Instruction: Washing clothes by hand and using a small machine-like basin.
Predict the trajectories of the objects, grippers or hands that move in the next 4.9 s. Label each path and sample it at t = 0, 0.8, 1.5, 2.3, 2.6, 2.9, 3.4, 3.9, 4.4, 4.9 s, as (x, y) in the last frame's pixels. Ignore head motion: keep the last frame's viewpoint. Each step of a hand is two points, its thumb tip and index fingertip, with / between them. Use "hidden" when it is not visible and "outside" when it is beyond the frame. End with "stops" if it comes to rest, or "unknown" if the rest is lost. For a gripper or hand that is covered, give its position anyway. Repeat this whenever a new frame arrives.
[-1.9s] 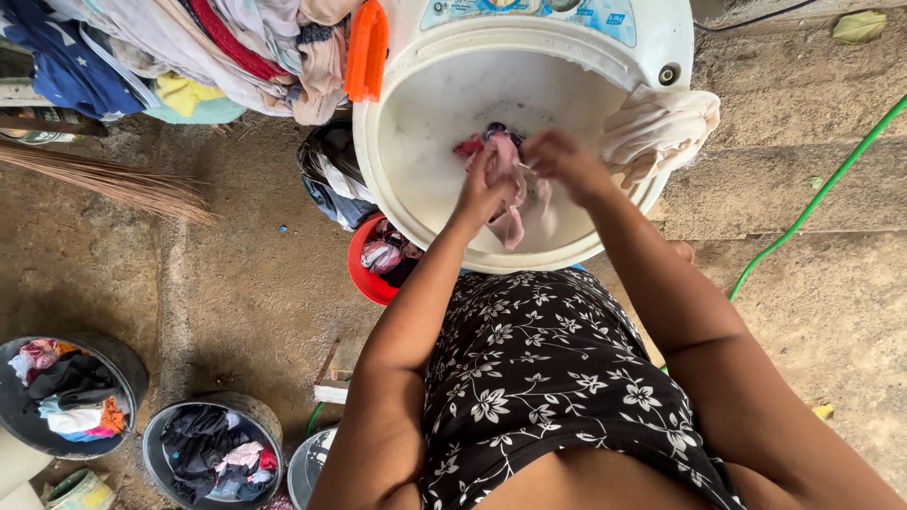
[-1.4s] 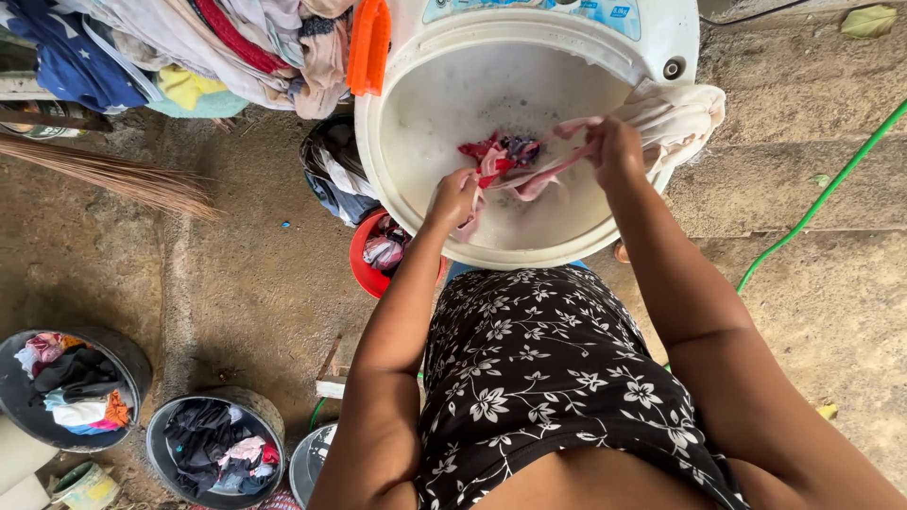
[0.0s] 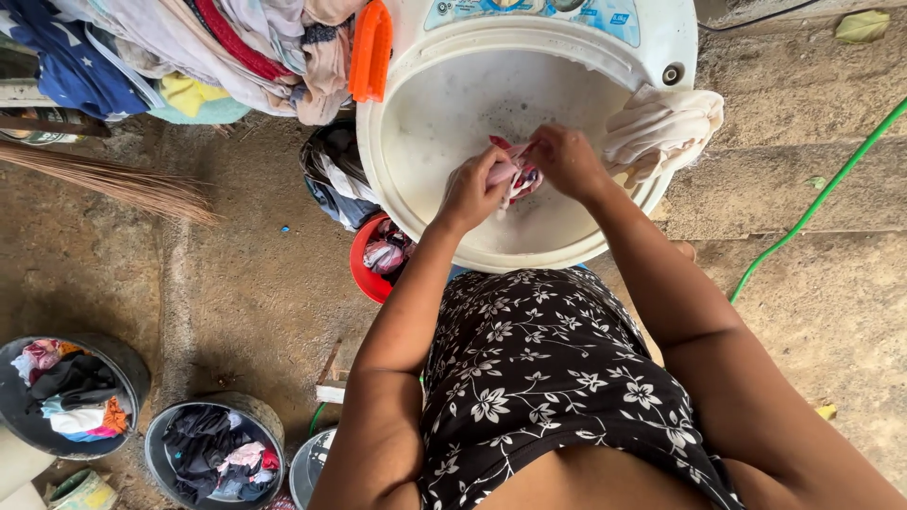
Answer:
red underwear: (519, 176) (522, 160) (479, 159) (479, 148) (486, 135) (470, 134) (479, 133) (451, 162) (463, 152) (494, 138)
pale pink underwear: (506, 173) (522, 187) (499, 166) (480, 174) (488, 165) (480, 164) (493, 163) (653, 112) (529, 137) (511, 193)
purple patterned underwear: hidden hidden (506, 165) (494, 166) (487, 154) (480, 141) (478, 155) (477, 166) (479, 177) (488, 193)
left hand: (507, 175)/(505, 160) (518, 163)/(513, 153) (468, 150)/(476, 157) (473, 139)/(475, 154) (481, 138)/(486, 135) (470, 139)/(477, 131) (475, 139)/(482, 133) (413, 154)/(422, 158) (460, 133)/(466, 131) (486, 125)/(495, 121)
right hand: (531, 152)/(534, 146) (525, 160)/(525, 151) (599, 85)/(599, 85) (511, 146)/(507, 135) (489, 183)/(487, 149) (494, 169)/(498, 156) (507, 148)/(505, 151) (767, 11)/(727, 23) (570, 114)/(573, 111) (505, 167)/(499, 154)

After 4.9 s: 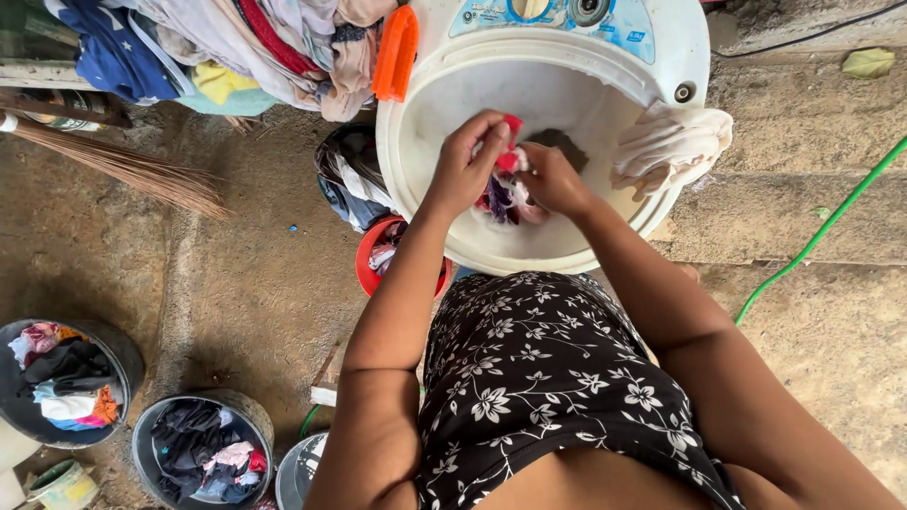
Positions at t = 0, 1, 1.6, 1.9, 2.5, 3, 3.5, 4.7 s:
red underwear: (509, 144) (546, 166) (555, 157) (502, 186) (520, 174) (531, 166) (523, 160) (490, 159)
pale pink underwear: (522, 198) (520, 180) (511, 195) (525, 185) (511, 190) (518, 199) (535, 199) (520, 193)
purple patterned underwear: (499, 198) (493, 164) (490, 180) (487, 163) (485, 157) (528, 159) stops
left hand: (503, 130)/(512, 127) (494, 143)/(490, 143) (484, 170)/(494, 178) (489, 162)/(496, 170) (478, 142)/(472, 143) (512, 178)/(520, 152) (518, 180)/(521, 161) (478, 138)/(483, 153)
right hand: (516, 174)/(512, 161) (559, 167)/(560, 170) (588, 138)/(593, 139) (538, 169)/(537, 157) (523, 155)/(519, 156) (544, 162)/(536, 157) (558, 142)/(555, 148) (586, 125)/(590, 114)

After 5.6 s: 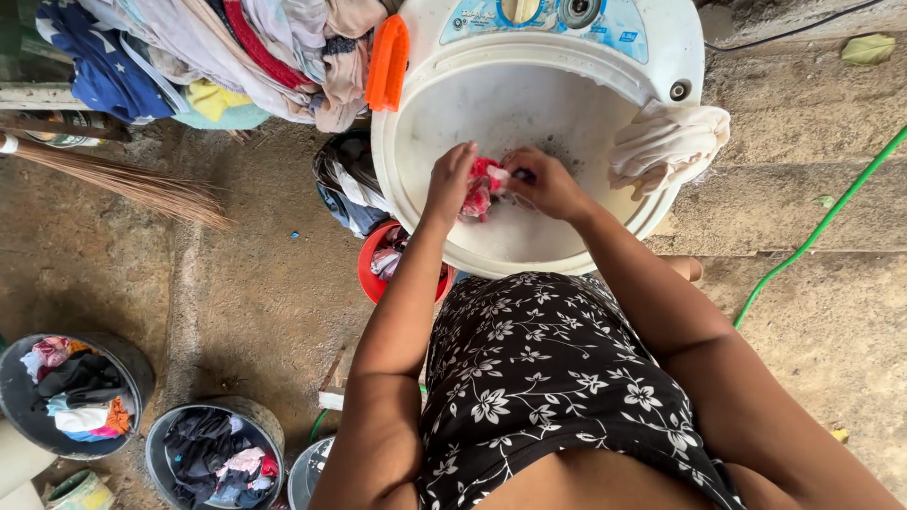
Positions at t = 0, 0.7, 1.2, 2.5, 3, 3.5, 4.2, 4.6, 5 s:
red underwear: (479, 187) (487, 181) (489, 173) (495, 185) (491, 186) (454, 182) (419, 174) (478, 135) (509, 128)
pale pink underwear: (507, 188) (517, 199) (525, 200) (526, 183) (513, 183) (515, 178) (557, 158) (559, 177) (559, 177)
purple patterned underwear: (523, 176) (534, 169) (540, 167) (552, 157) hidden hidden (593, 136) (580, 147) (580, 147)
left hand: (475, 149)/(477, 166) (498, 164)/(500, 165) (508, 177)/(513, 171) (503, 163)/(504, 163) (498, 142)/(498, 137) (436, 127)/(433, 129) (355, 123)/(357, 126) (444, 76)/(447, 76) (415, 87)/(419, 93)
right hand: (503, 184)/(509, 176) (512, 164)/(515, 160) (520, 155)/(529, 158) (580, 109)/(578, 115) (500, 189)/(501, 177) (540, 151)/(544, 153) (608, 137)/(612, 124) (480, 188)/(486, 141) (554, 103)/(536, 113)

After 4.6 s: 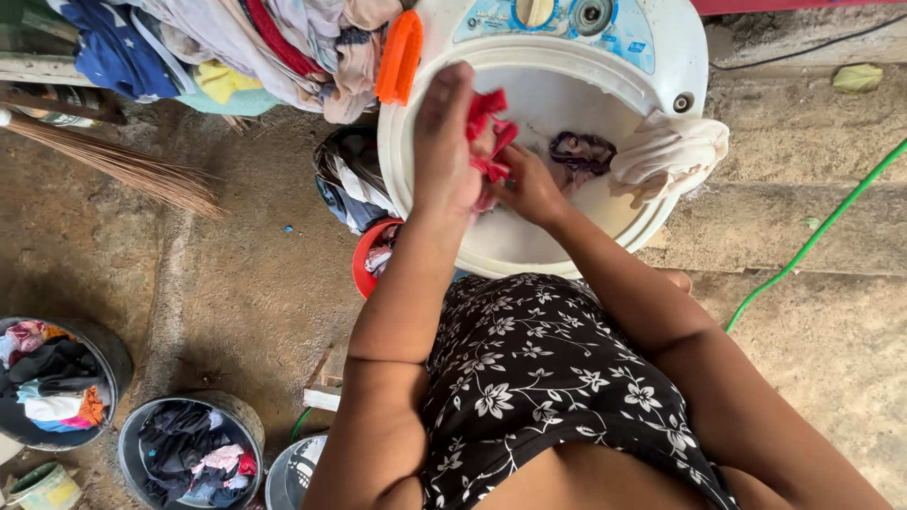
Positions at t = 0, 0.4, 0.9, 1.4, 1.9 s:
red underwear: (488, 139) (517, 135) (532, 157) (557, 122) (558, 137)
left hand: (460, 79)/(462, 79) (425, 91)/(429, 97) (528, 163)/(519, 138) (419, 141)/(418, 129) (438, 136)/(437, 116)
right hand: (486, 191)/(493, 146) (563, 111)/(544, 120) (547, 150)/(545, 165) (663, 86)/(660, 85) (655, 109)/(644, 86)

